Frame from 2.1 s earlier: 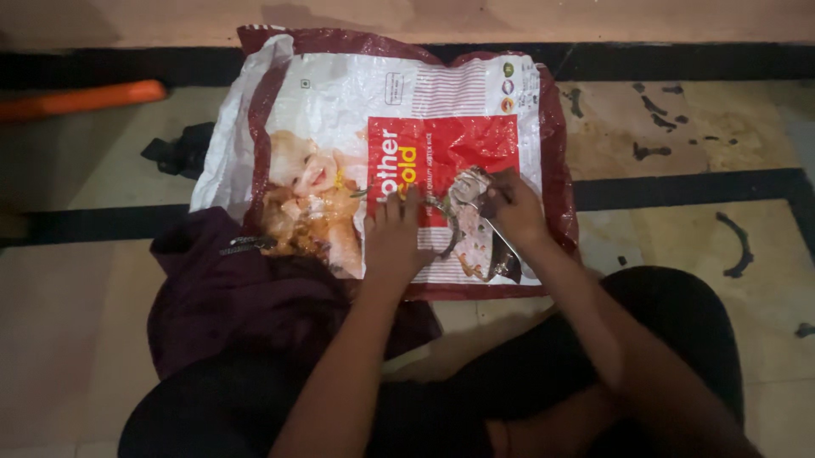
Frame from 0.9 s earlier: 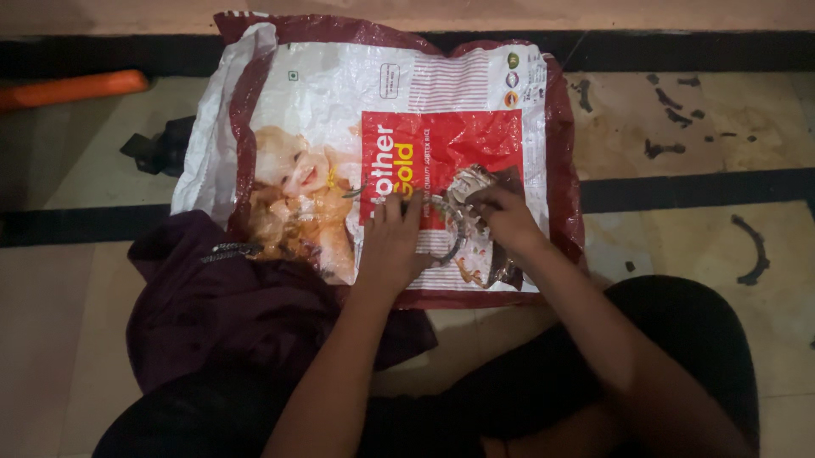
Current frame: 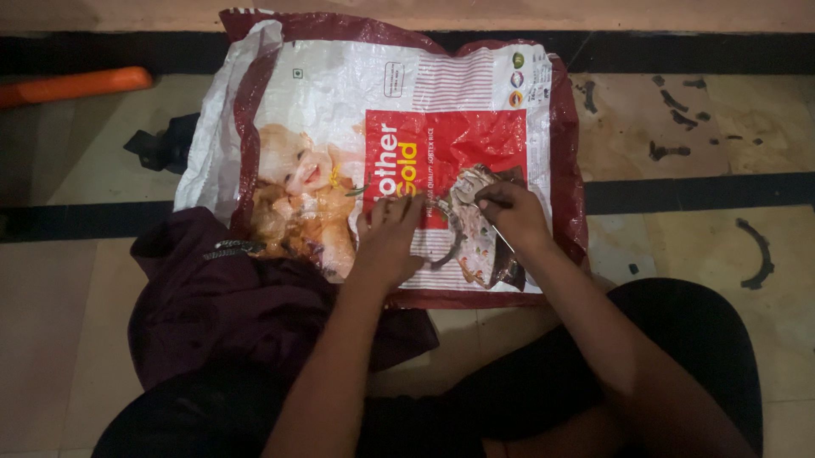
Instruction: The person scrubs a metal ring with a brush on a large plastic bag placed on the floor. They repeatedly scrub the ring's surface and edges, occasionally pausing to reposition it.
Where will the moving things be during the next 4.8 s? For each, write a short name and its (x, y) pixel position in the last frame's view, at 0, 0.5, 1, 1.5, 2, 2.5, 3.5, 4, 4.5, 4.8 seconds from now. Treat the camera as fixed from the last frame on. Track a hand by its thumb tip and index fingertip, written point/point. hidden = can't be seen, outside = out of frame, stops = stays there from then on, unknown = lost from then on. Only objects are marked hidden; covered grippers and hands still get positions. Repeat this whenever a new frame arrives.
dark metal ring: (428, 233) (425, 239) (423, 245) stops
small black scrubbing piece: (490, 204) (472, 214) (469, 220) (460, 227) (453, 231) (531, 191) (515, 193) (514, 194) (498, 199) (487, 202)
left hand: (426, 269)/(420, 193) (450, 256)/(410, 189) (444, 280)/(428, 204) (444, 274)/(433, 203) (446, 273)/(431, 206) (448, 276)/(434, 210) (443, 279)/(434, 209) (446, 282)/(437, 210) (447, 279)/(431, 210) (444, 280)/(430, 212)
right hand: (480, 205)/(478, 197) (464, 219)/(462, 214) (463, 221)/(460, 215) (452, 232)/(454, 223) (449, 227)/(455, 221) (518, 200)/(525, 194) (506, 200)/(509, 190) (510, 202)/(513, 193) (569, 150)/(517, 164) (518, 195)/(515, 208)

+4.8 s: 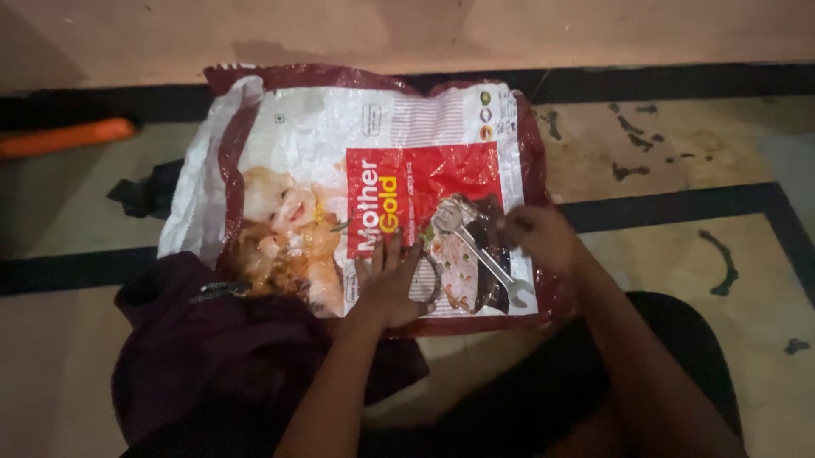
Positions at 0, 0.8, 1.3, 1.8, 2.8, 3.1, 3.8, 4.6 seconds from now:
dark metal ring: (409, 277) (392, 269) (399, 262) (398, 267) (398, 271) stops
silver open-ended wrench: (483, 254) (503, 239) (498, 255) (490, 259) (485, 264) (482, 284) (484, 287) (491, 289)
left hand: (432, 311)/(415, 243) (401, 302)/(406, 226) (420, 297)/(394, 226) (413, 301)/(395, 228) (415, 310)/(407, 235) stops
right hand: (498, 224)/(497, 236) (499, 243)/(498, 249) (481, 247)/(481, 251) (463, 260)/(468, 257) (441, 266)/(450, 260) (438, 283)/(446, 271) (437, 274)/(450, 271) (438, 278)/(455, 278)

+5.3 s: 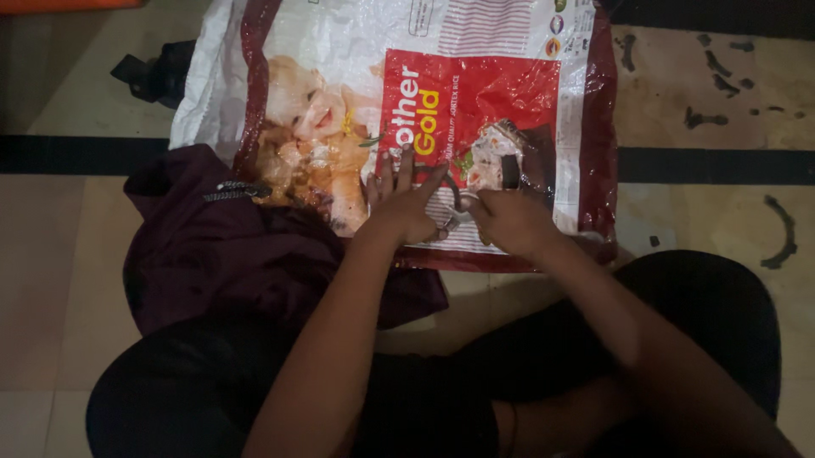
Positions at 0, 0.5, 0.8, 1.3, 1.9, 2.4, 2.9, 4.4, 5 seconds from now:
silver open-ended wrench: (527, 226) (523, 212) (522, 225) (523, 208) (522, 237) (530, 217) (547, 200) (530, 220) (542, 216)
right hand: (469, 201)/(482, 213) (464, 192)/(464, 194) (460, 209)/(477, 206) (465, 186)/(480, 195) (468, 210)/(483, 212) (470, 200)/(483, 201) (500, 159)/(510, 168) (470, 198)/(482, 202) (488, 174)/(494, 191)

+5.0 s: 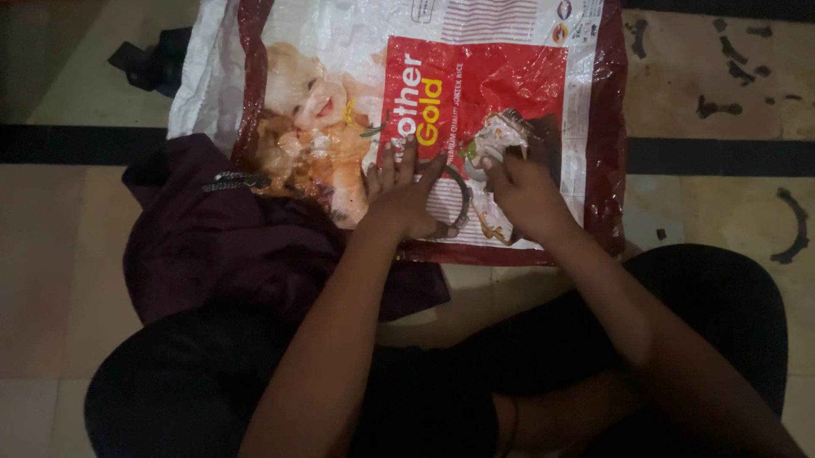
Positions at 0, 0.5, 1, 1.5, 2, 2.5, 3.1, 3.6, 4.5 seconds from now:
silver open-ended wrench: (545, 209) (532, 215) (530, 216) (531, 235) (530, 222) (526, 215) (523, 217) (542, 226) (518, 233)
right hand: (489, 166)/(496, 183) (475, 186)/(483, 184) (472, 199)/(479, 202) (470, 212)/(488, 216) (467, 203)/(485, 205) (456, 198)/(473, 206) (460, 198)/(475, 200) (449, 204)/(472, 205) (456, 200)/(475, 205)

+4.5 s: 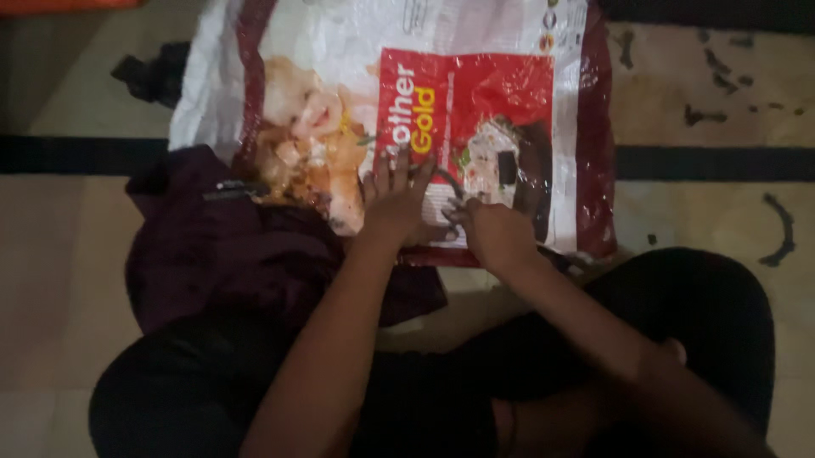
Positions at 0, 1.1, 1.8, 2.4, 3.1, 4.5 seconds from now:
dark metal ring: (429, 201) (427, 203) (409, 192) (409, 192) (430, 194) (439, 194)
silver open-ended wrench: (514, 239) (523, 233) (505, 223) (497, 220) (515, 223) (521, 218)
dark maroon garment: (242, 249) (242, 249) (242, 249) (242, 249) (242, 249) (269, 266)
left hand: (452, 241)/(431, 154) (447, 238)/(431, 153) (478, 214)/(479, 163) (578, 271)/(590, 239) (446, 234)/(426, 154) (302, 283)/(260, 190)
right hand: (453, 208)/(472, 212) (466, 206)/(483, 215) (448, 193)/(467, 207) (447, 195)/(462, 202) (456, 197)/(474, 208) (473, 193)/(482, 194)

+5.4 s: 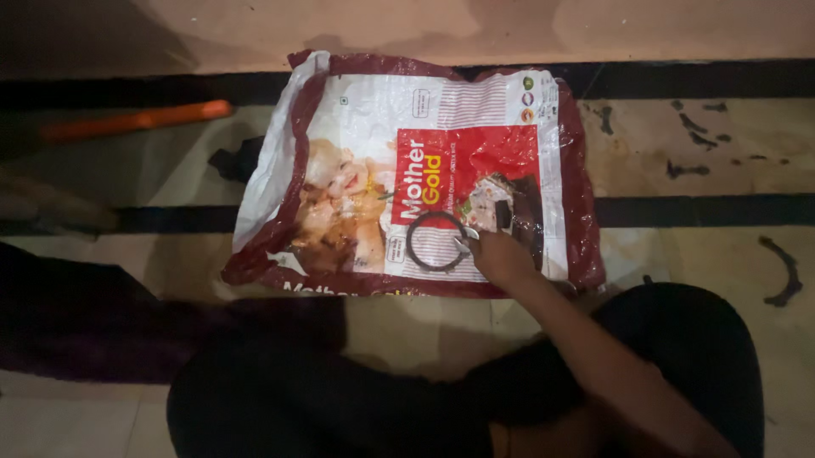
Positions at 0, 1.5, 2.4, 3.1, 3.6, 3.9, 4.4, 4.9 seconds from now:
dark maroon garment: (108, 318) (180, 307) (136, 314) (219, 300) stops
left hand: (187, 310)/(172, 298) (167, 341)/(149, 342) (195, 306)/(174, 317) (434, 263)/(407, 216) (464, 267)/(438, 201) stops

